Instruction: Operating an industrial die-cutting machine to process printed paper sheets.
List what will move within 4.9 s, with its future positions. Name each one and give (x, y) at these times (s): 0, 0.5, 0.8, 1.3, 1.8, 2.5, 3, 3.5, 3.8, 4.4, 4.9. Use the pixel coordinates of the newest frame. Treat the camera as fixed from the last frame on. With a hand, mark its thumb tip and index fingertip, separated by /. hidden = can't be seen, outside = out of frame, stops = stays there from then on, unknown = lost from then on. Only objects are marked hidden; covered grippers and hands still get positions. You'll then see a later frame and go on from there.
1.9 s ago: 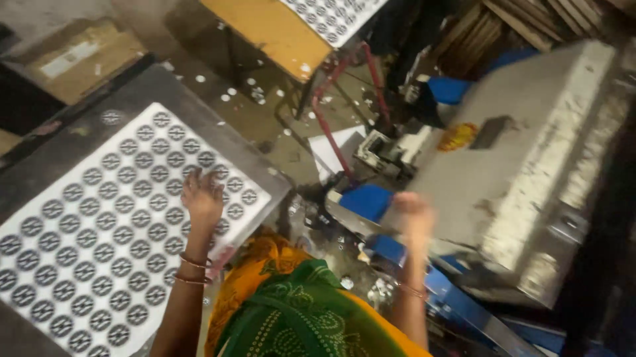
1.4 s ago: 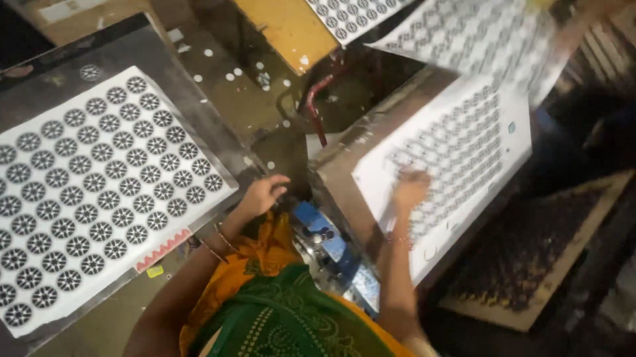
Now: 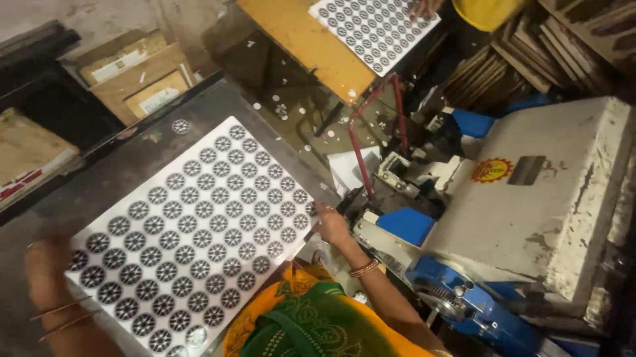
white sheet printed with black wheels: (194, 238) (236, 204) (236, 204) (236, 204) hidden hidden hidden hidden hidden hidden hidden
white sheet printed with black wheels: (403, 36) (403, 36) (403, 36) (353, 161) (192, 236) (185, 239) (167, 236) (167, 236) (167, 236) hidden hidden
white sheet printed with black wheels: (376, 27) (376, 27) (376, 27) (376, 27) (376, 27) hidden hidden (548, 194) (386, 182) (132, 278) (161, 259)
left hand: (65, 228)/(53, 241) (222, 177)/(208, 163) (329, 203)/(328, 193) (292, 196)/(292, 191) (86, 274)/(76, 272) (51, 236)/(31, 229) (170, 165)/(143, 154) (364, 211)/(361, 201) (281, 200)/(271, 204) (38, 274)/(26, 278) (53, 235)/(43, 235)
right hand: (316, 228)/(319, 199) (440, 213)/(436, 213) (601, 214)/(591, 215) (341, 218)/(342, 197) (283, 241)/(277, 216) (315, 220)/(318, 189) (493, 210)/(528, 197) (466, 183)/(472, 189) (331, 221)/(332, 198) (260, 250)/(253, 210) (307, 232)/(310, 204)

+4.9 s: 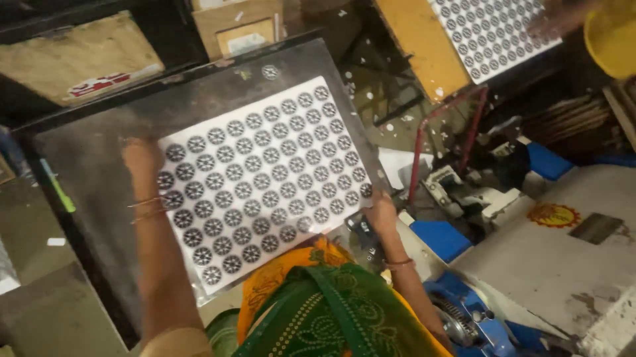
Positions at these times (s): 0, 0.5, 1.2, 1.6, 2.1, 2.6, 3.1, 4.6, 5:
white sheet printed with black wheels: (263, 183) (341, 196) (341, 196) (341, 196) hidden hidden hidden hidden hidden
white sheet printed with black wheels: hidden hidden (515, 200) (297, 169) (238, 193) (255, 183) (269, 188) hidden hidden
white sheet printed with black wheels: (495, 32) (495, 32) (495, 32) (495, 32) hidden hidden hidden (222, 231) (221, 232)
left hand: (154, 138)/(146, 136) (323, 163)/(320, 149) (417, 205)/(415, 195) (205, 174)/(197, 170) (125, 166)/(95, 158) (143, 143)/(127, 134) (330, 186)/(330, 172) (140, 176)/(117, 168) (144, 172)/(146, 169)
right hand: (362, 210)/(374, 185) (460, 231)/(457, 233) (462, 198)/(483, 188) (358, 206)/(355, 191) (344, 214)/(355, 178) (360, 215)/(369, 191) (587, 305)/(576, 295) (342, 246)/(358, 201) (348, 236)/(358, 208)

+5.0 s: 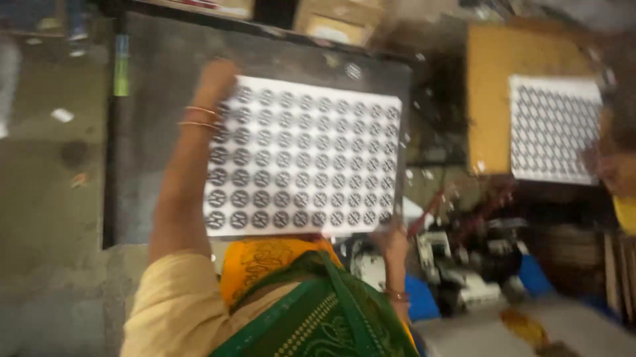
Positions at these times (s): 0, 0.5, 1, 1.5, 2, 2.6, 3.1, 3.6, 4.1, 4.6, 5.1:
white sheet printed with black wheels: (303, 159) (348, 175) (348, 175) (348, 175) hidden hidden hidden hidden hidden hidden hidden
white sheet printed with black wheels: hidden hidden (550, 331) (376, 172) (287, 165) (287, 164) (302, 168) (302, 168) (302, 168) hidden hidden
white sheet printed with black wheels: (555, 129) (555, 129) (555, 129) (555, 129) hidden hidden hidden (480, 288) (300, 137) (273, 163) (278, 150)
left hand: (232, 76)/(234, 75) (380, 173)/(386, 163) (435, 244)/(442, 232) (313, 129)/(304, 122) (208, 89)/(188, 77) (234, 86)/(227, 73) (380, 204)/(389, 192) (433, 262)/(436, 252) (236, 109)/(234, 103) (187, 77)/(172, 58) (213, 60)/(202, 45)
right hand: (372, 232)/(395, 213) (494, 346)/(485, 340) (510, 304)/(506, 306) (394, 226)/(395, 215) (352, 223)/(379, 196) (360, 239)/(385, 218) outside (481, 288)/(502, 295) (382, 224)/(384, 212) (357, 226)/(386, 193) (360, 221)/(389, 198)

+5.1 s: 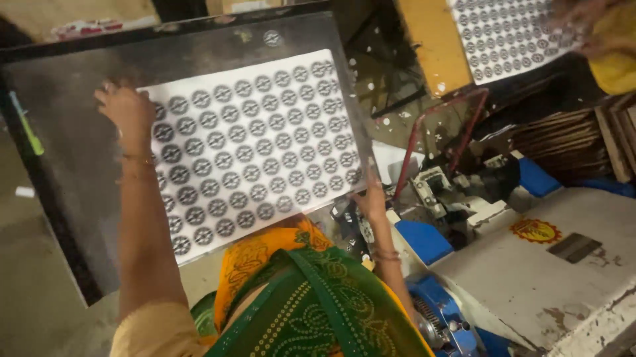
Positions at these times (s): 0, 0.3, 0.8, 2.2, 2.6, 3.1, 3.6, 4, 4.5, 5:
white sheet printed with black wheels: (253, 154) (216, 153) (216, 153) hidden hidden hidden hidden hidden hidden hidden
white sheet printed with black wheels: hidden hidden (574, 249) (244, 178) (234, 176) (277, 183) (277, 183) (277, 183) hidden hidden
white sheet printed with black wheels: (512, 35) (512, 35) (512, 35) (512, 35) (512, 35) (512, 35) (405, 173) (243, 137) (248, 176) (234, 174)
left hand: (152, 93)/(133, 82) (278, 129)/(271, 115) (410, 206)/(413, 196) (144, 114)/(133, 114) (157, 115)/(144, 106) (347, 186)/(351, 175) (373, 187)/(371, 184) (165, 167)/(157, 167) (122, 128)/(105, 116) (143, 132)/(134, 124)
right hand: (352, 193)/(371, 162) (434, 229)/(433, 225) (563, 261)/(563, 262) (345, 212)/(358, 181) (350, 214)/(364, 191) outside/(631, 347) (390, 231)/(395, 210) (328, 218)/(326, 203) (324, 229)/(342, 191) (337, 231)/(357, 206)

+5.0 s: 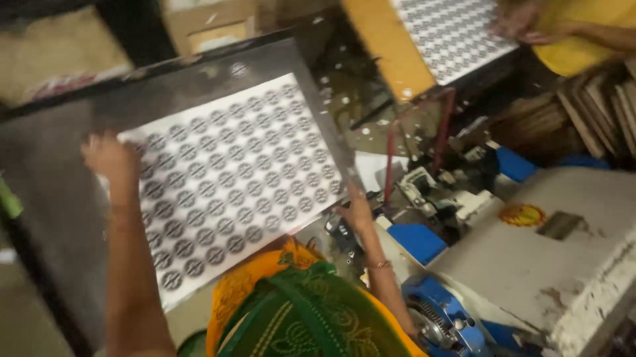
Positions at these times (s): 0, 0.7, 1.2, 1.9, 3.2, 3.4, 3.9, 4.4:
white sheet printed with black wheels: (229, 183) (177, 179) (177, 179) hidden hidden hidden hidden hidden
white sheet printed with black wheels: hidden (585, 219) (392, 168) (201, 218) (249, 214) (249, 214) hidden hidden
white sheet printed with black wheels: (455, 35) (455, 35) (455, 35) hidden (560, 223) (473, 197) (234, 200) (203, 208)
left hand: (135, 145)/(124, 139) (400, 203)/(401, 193) (300, 154)/(295, 148) (91, 175)/(70, 165) (397, 211)/(399, 200) (394, 204)/(393, 196) (138, 185)/(129, 180) (79, 162)/(67, 156)
right hand: (336, 211)/(351, 183) (571, 240)/(567, 241) (368, 205)/(365, 191) (314, 236)/(326, 193) (531, 227)/(536, 229) (420, 207)/(435, 196) (313, 209)/(313, 194) (316, 235)/(326, 194)

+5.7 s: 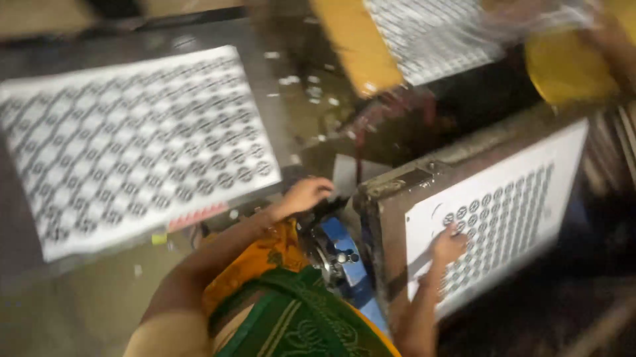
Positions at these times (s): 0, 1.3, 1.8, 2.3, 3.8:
white sheet printed with black wheels: (492, 228) (236, 161) (242, 163) (166, 135) (159, 265)
white sheet printed with black wheels: (457, 30) (457, 30) (457, 30) (457, 30) (224, 181)
left hand: (329, 194)/(332, 187) (167, 142)/(155, 126) (181, 132)/(172, 118) (300, 162)/(301, 150) (112, 120)/(104, 108)

